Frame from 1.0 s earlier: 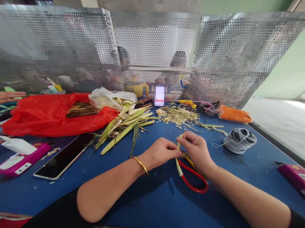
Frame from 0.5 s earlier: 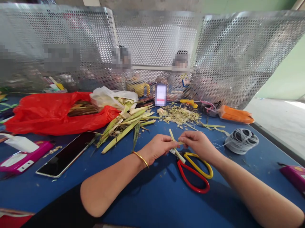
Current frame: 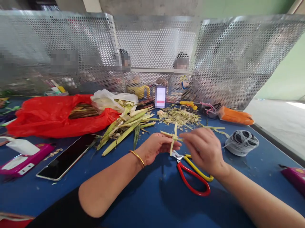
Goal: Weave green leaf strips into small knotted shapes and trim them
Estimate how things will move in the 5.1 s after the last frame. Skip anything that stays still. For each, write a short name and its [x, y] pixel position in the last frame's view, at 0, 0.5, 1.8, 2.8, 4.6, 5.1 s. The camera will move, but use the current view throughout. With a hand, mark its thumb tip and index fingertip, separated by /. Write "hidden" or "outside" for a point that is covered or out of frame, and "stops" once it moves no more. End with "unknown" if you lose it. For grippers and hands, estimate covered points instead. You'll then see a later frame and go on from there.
knotted green leaf strip piece: [174, 137] [174, 139] [174, 145] [173, 143] [155, 137] [155, 137]
left hand: [178, 141]/[179, 141] [180, 144]/[178, 141] [182, 145]/[178, 150] [178, 139]/[172, 148] [159, 148]/[154, 143] [158, 146]/[157, 142]
right hand: [183, 142]/[177, 139] [172, 159]/[173, 166] [179, 136]/[182, 143] [181, 136]/[180, 142] unknown

